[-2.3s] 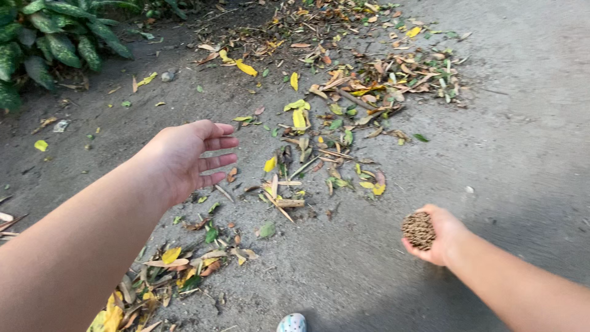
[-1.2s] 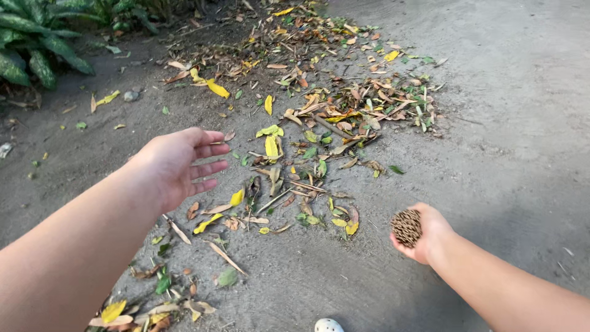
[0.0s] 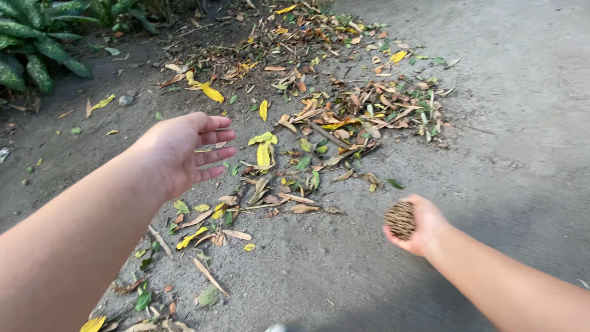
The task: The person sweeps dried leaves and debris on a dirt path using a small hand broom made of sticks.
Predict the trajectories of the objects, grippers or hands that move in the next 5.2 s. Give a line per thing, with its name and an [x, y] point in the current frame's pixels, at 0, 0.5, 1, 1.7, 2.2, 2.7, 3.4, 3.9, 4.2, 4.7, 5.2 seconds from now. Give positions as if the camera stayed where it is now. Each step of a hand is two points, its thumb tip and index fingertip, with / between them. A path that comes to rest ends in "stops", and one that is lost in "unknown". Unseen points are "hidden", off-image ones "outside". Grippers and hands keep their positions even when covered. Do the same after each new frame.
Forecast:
stick hand broom: [400, 219] [283, 188] [343, 151] [346, 145] [386, 110] [435, 143] [353, 73] [443, 107] [390, 79] [418, 45] [460, 79]
pile of dried leaves and debris: [332, 129] [313, 122] [328, 100] [356, 89] [381, 69] [376, 56] [354, 32] [369, 31] [379, 29] [408, 8] [401, 10]
left hand: [210, 123]/[228, 126] [151, 103]/[169, 107] [228, 68]/[240, 73] [272, 63]/[281, 67] [321, 39]/[329, 44] [312, 33]/[321, 38] [294, 9]/[303, 14] [315, 7]/[322, 12] [325, 5]/[330, 11] outside outside
right hand: [401, 200]/[396, 206] [288, 173]/[284, 184] [355, 135]/[347, 148] [344, 130]/[341, 142] [401, 96]/[392, 109] [436, 129]/[432, 134] [378, 61]/[364, 75] [438, 88]/[434, 92] [391, 67]/[387, 76] [433, 32]/[422, 43] [463, 68]/[458, 71]

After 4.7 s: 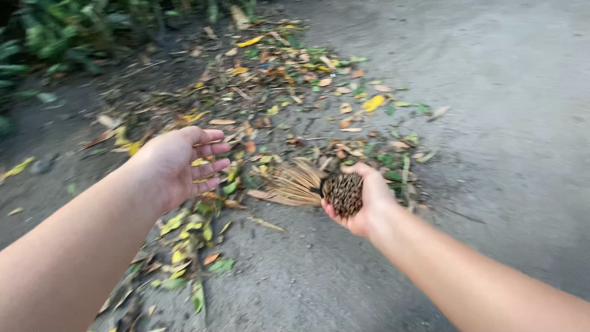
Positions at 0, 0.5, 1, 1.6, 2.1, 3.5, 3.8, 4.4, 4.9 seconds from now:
stick hand broom: [323, 188] [400, 224] [290, 144] [430, 160] [366, 139] [398, 118] [459, 115] [399, 132] [381, 68]
pile of dried leaves and debris: [277, 161] [281, 149] [233, 120] [290, 105] [308, 96] [345, 80] [371, 72] [313, 79] [339, 49]
left hand: [204, 137]/[220, 137] [228, 114]/[240, 119] [175, 88]/[191, 92] [268, 64]/[280, 69] [273, 68]/[282, 73] [321, 57]/[330, 60] [354, 44]/[362, 48] [295, 34]/[303, 41] [322, 7]/[327, 13]
right hand: [344, 171]/[331, 182] [407, 206]/[399, 210] [320, 130]/[303, 143] [438, 142]/[428, 148] [375, 124]/[367, 138] [433, 100]/[415, 117] [473, 95]/[464, 106] [399, 117]/[394, 128] [406, 46]/[390, 66]

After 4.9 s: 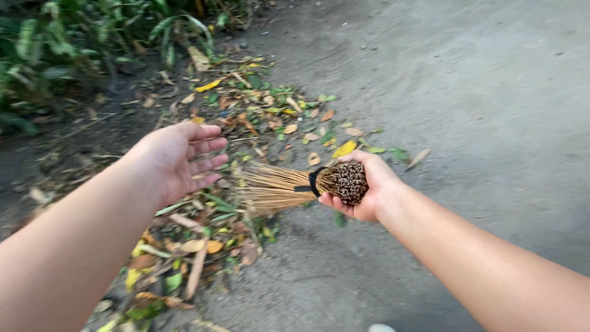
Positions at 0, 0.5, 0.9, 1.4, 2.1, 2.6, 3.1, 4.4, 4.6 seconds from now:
stick hand broom: [312, 184] [499, 202] [387, 186] [440, 154] [372, 162] [394, 111] [453, 116] [423, 99] [373, 84]
pile of dried leaves and debris: [240, 180] [321, 139] [305, 156] [321, 141] [264, 148] [273, 132] [282, 129] [282, 129] [269, 124]
left hand: [205, 130]/[218, 133] [313, 126]/[323, 128] [285, 132]/[295, 132] [339, 98]/[346, 99] [269, 82]/[278, 85] [308, 51]/[315, 55] [335, 48]/[340, 50] [334, 28]/[338, 30] [304, 29]/[307, 30]
right hand: [340, 158]/[325, 178] [497, 181]/[492, 188] [393, 168]/[386, 181] [451, 135]/[442, 147] [369, 147]/[367, 158] [412, 93]/[400, 106] [448, 103]/[445, 110] [417, 87]/[416, 94] [376, 71]/[372, 82]

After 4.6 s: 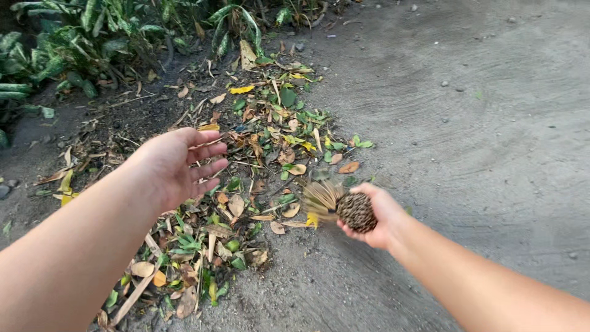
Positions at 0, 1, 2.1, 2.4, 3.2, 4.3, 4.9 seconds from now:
stick hand broom: [343, 208] [393, 168] [437, 129] [352, 133] [395, 78] [356, 31] [316, 61]
pile of dried leaves and debris: [240, 180] [261, 154] [261, 154] [256, 143] [276, 73] [298, 36] [252, 72]
left hand: [204, 141]/[218, 138] [250, 110]/[259, 110] [284, 77]/[291, 79] [229, 83]/[236, 83] [246, 42]/[254, 42] [262, 20]/[267, 20] [215, 32]/[220, 33]
right hand: [354, 191]/[345, 203] [387, 153]/[381, 161] [433, 111]/[427, 118] [341, 120]/[340, 129] [389, 64]/[386, 72] [352, 15]/[350, 25] [308, 51]/[307, 60]

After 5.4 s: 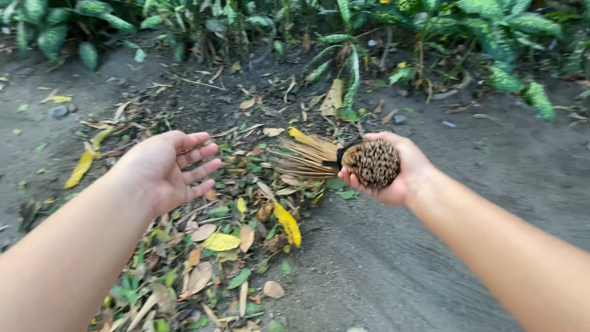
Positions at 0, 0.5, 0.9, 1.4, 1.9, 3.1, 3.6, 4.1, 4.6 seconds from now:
stick hand broom: [343, 160] [425, 189] [350, 143] [456, 129] [394, 153] [484, 98] [435, 69] [485, 69] [412, 79]
pile of dried leaves and debris: [240, 194] [279, 179] [284, 169] [335, 141] [294, 143] [367, 76] [381, 73] [378, 61] [349, 56]
left hand: [187, 138]/[208, 138] [231, 147]/[243, 142] [247, 150]/[256, 146] [310, 104]/[318, 103] [269, 87]/[278, 87] [368, 45]/[372, 47] [368, 43]/[368, 45] [381, 23]/[383, 25] [329, 32]/[332, 34]
right hand: [368, 137]/[348, 153] [402, 170]/[407, 177] [355, 124]/[352, 135] [453, 107]/[445, 120] [383, 139]/[381, 148] [475, 84]/[472, 94] [447, 56]/[437, 71] [482, 54]/[474, 67] [408, 72]/[406, 81]

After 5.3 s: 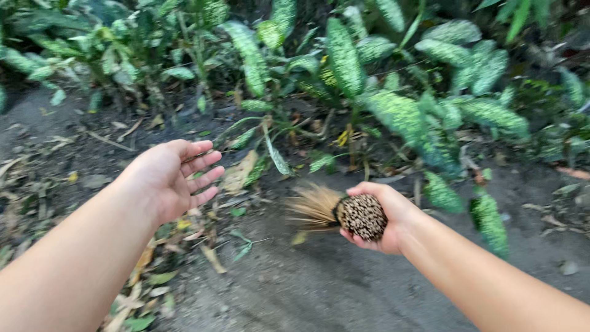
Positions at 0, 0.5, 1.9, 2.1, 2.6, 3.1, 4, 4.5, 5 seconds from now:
stick hand broom: [343, 212] [504, 204] [268, 204] [207, 189] [257, 132] [233, 135] [225, 174] [189, 133] [189, 217]
pile of dried leaves and debris: [147, 226] [235, 203] [84, 266] [62, 275] [88, 230] [88, 230] [88, 230] [66, 261] [73, 244]
left hand: [197, 148]/[210, 146] [308, 151]/[317, 149] [36, 238]/[62, 226] outside/[32, 232] [57, 177]/[78, 169] [52, 199]/[66, 190] [69, 258]/[78, 249] [76, 306]/[83, 292] outside/[76, 326]
right hand: [349, 193]/[346, 206] [495, 185]/[489, 194] [250, 193]/[256, 203] [212, 175]/[212, 189] [250, 113]/[247, 125] [216, 120]/[218, 134] [201, 144]/[223, 178] [181, 115]/[183, 131] [166, 199]/[182, 217]

